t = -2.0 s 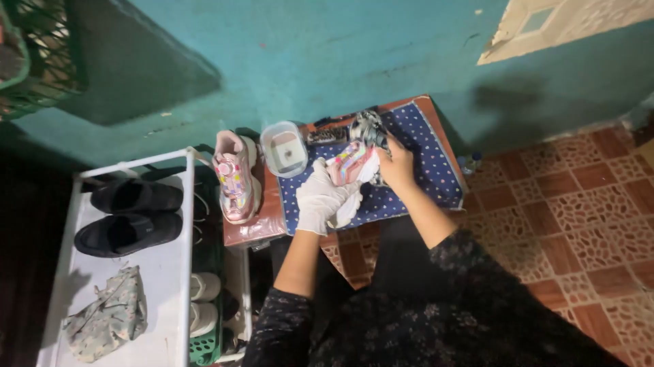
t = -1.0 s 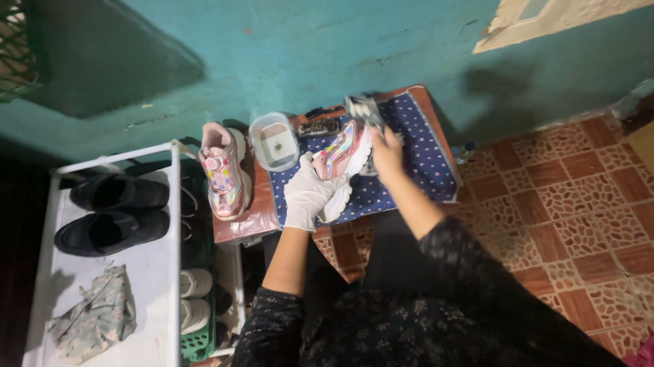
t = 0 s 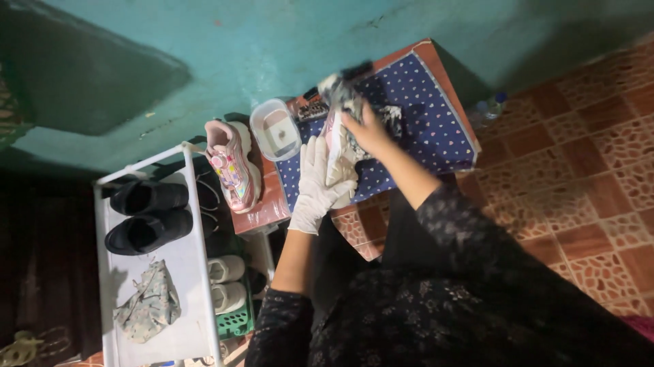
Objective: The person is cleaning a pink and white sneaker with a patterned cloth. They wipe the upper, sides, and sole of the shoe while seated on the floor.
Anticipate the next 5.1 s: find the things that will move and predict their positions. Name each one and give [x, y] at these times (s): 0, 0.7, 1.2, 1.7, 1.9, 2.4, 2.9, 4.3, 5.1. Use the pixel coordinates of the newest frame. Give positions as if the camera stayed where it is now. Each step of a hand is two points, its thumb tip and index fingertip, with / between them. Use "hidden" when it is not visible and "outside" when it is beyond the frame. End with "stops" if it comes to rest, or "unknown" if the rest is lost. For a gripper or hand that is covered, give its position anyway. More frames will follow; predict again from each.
pink and white sneaker: [338, 149] [343, 139] [328, 148] [332, 135] [347, 142] [347, 135] [339, 173] [343, 161] [346, 144]
dark floral patterned cloth: [354, 112] [369, 177] [406, 119] [398, 175] [449, 167] [457, 134] [348, 133] [373, 107] [412, 157]
left hand: [357, 183]/[323, 139] [331, 160]/[331, 135] [344, 200]/[299, 152] [343, 171]/[339, 147] [364, 206]/[360, 159] [358, 185]/[358, 171] [349, 198]/[325, 154] [349, 194]/[324, 149] [345, 195]/[319, 148]
right hand: [332, 117]/[351, 100] [361, 205]/[365, 184] [401, 109]/[408, 110] [398, 165]/[397, 159] [469, 137]/[465, 131] [481, 113]/[475, 101] [353, 157]/[343, 150] [375, 130]/[358, 114] [417, 138]/[432, 135]

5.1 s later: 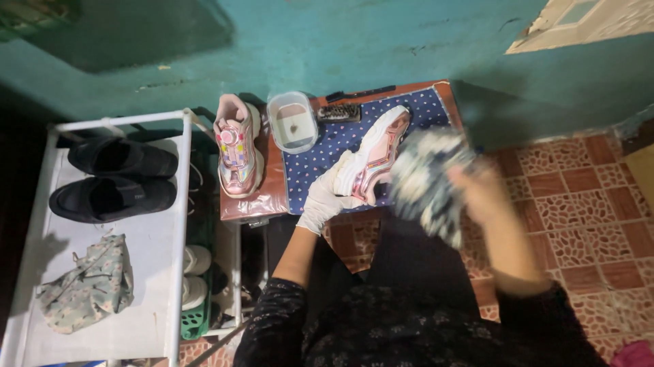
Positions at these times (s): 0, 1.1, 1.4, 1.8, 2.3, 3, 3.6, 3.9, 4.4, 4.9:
pink and white sneaker: [374, 156] [365, 149] [342, 149] [350, 145] [363, 155] [379, 150] [380, 149] [381, 152] [383, 149] [377, 155]
dark floral patterned cloth: [430, 181] [452, 181] [397, 139] [384, 150] [416, 117] [437, 90] [441, 92] [400, 117] [409, 113] [382, 111]
left hand: [362, 204]/[345, 153] [362, 192]/[338, 158] [350, 183]/[331, 163] [353, 181]/[338, 163] [356, 179]/[338, 159] [377, 187]/[359, 136] [375, 186]/[364, 140] [380, 183]/[370, 137] [379, 186]/[369, 139] [377, 187]/[365, 143]
right hand: [441, 165]/[451, 166] [464, 170]/[470, 161] [381, 172]/[371, 158] [405, 156]/[399, 150] [392, 122]/[407, 121] [424, 96]/[442, 85] [449, 87]/[464, 88] [390, 136]/[404, 126] [401, 113]/[416, 108] [384, 109]/[383, 113]

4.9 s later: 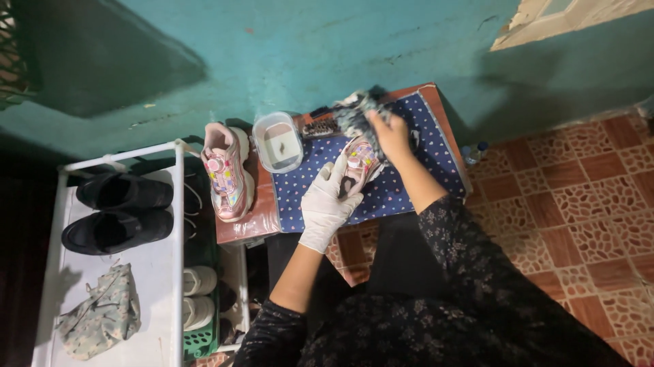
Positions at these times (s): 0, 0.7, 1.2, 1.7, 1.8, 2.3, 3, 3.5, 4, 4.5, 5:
dark floral patterned cloth: [365, 118] [360, 131] [386, 120] [400, 115] [439, 109] [373, 129] [367, 137] [411, 115] [376, 118] [414, 94] [385, 123]
left hand: [361, 199]/[344, 155] [358, 197]/[326, 151] [359, 198]/[318, 148] [360, 198]/[316, 148] [360, 199]/[316, 148] [359, 197]/[316, 150] [359, 197]/[315, 149] [360, 195]/[315, 147] [361, 197]/[316, 150] [360, 199]/[320, 152] [363, 198]/[327, 155]
right hand: [367, 117]/[367, 120] [357, 135]/[363, 137] [364, 126]/[375, 135] [417, 105]/[424, 108] [458, 88]/[460, 101] [363, 129]/[368, 135] [348, 138]/[358, 143] [433, 77]/[433, 86] [362, 117]/[372, 122] [406, 74]/[422, 82] [379, 112]/[384, 128]

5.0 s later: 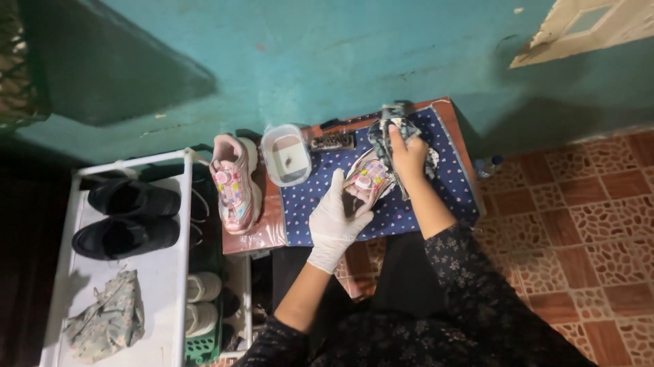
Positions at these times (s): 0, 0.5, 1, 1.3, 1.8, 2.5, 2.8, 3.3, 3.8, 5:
pink and white sneaker: [368, 181] [364, 187] [349, 202] [344, 205] [346, 203] [361, 188] [356, 195] [362, 183] stops
dark floral patterned cloth: [396, 138] [405, 173] [389, 166] [362, 165] [363, 147] [415, 126] [363, 167] [428, 140] [395, 141] [450, 141]
left hand: [371, 217]/[334, 172] [372, 223]/[326, 171] [361, 243]/[314, 182] [361, 239]/[315, 182] [355, 242]/[303, 183] [362, 236]/[316, 180] [362, 230]/[315, 183] [359, 229]/[313, 177] [360, 228]/[317, 179] [348, 213]/[315, 169]
right hand: [391, 127]/[396, 143] [407, 174]/[409, 178] [404, 161]/[408, 150] [366, 169]/[370, 170] [340, 161]/[363, 153] [413, 101]/[446, 111] [341, 184]/[351, 178] [431, 111]/[453, 115] [391, 142]/[393, 146] [440, 126]/[448, 114]

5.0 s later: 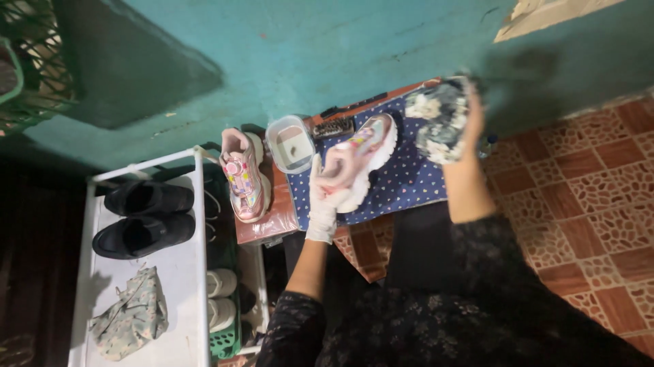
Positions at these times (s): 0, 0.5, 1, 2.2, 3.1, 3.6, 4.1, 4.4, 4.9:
pink and white sneaker: [358, 161] [349, 173] [353, 162] [359, 164] [365, 163] [369, 171] [372, 157] [388, 167] [379, 180]
dark floral patterned cloth: [441, 119] [362, 127] [404, 128] [399, 116] [428, 99] [404, 118] [446, 126] [405, 118] [388, 128]
left hand: [349, 192]/[314, 155] [340, 180]/[328, 172] [336, 177]/[328, 164] [337, 179]/[326, 170] [352, 192]/[333, 173] [362, 197]/[340, 174] [368, 203]/[362, 190] [381, 212]/[387, 195] [379, 224]/[379, 193]
right hand: [430, 105]/[437, 93] [354, 143]/[366, 131] [416, 113]/[414, 112] [393, 108]/[408, 115] [434, 64]/[446, 63] [406, 93]/[416, 92] [459, 89]/[468, 94] [406, 110]/[420, 108] [399, 94]/[402, 105]

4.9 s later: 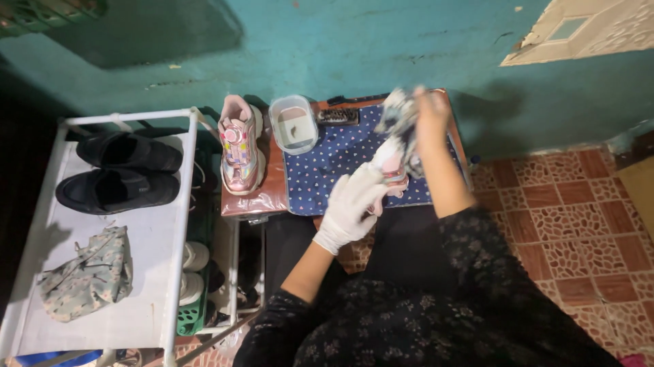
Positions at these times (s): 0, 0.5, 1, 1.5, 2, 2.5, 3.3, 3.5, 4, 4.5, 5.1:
pink and white sneaker: [387, 171] [393, 159] [383, 170] [379, 174] [378, 171] [381, 164] [366, 162] [357, 165] [365, 154] [358, 164] [348, 164]
dark floral patterned cloth: [402, 124] [373, 173] [449, 106] [396, 133] [399, 130] [438, 122] [443, 103] [380, 127] [389, 136] [389, 141] [366, 130]
left hand: [378, 215]/[388, 183] [364, 210]/[317, 161] [365, 209]/[321, 159] [363, 208]/[333, 160] [365, 207]/[341, 162] [364, 203]/[341, 164] [335, 185]/[317, 165] [353, 182]/[315, 139] [364, 173]/[341, 144] [340, 174]/[338, 164] [341, 161]/[339, 141]
right hand: [419, 93]/[420, 104] [340, 157]/[357, 165] [484, 73]/[472, 83] [408, 100]/[407, 111] [398, 112]/[400, 117] [438, 114]/[432, 117] [473, 76]/[468, 82] [372, 125]/[377, 123] [409, 112]/[403, 117] [380, 124]/[385, 129] [369, 129]/[372, 130]

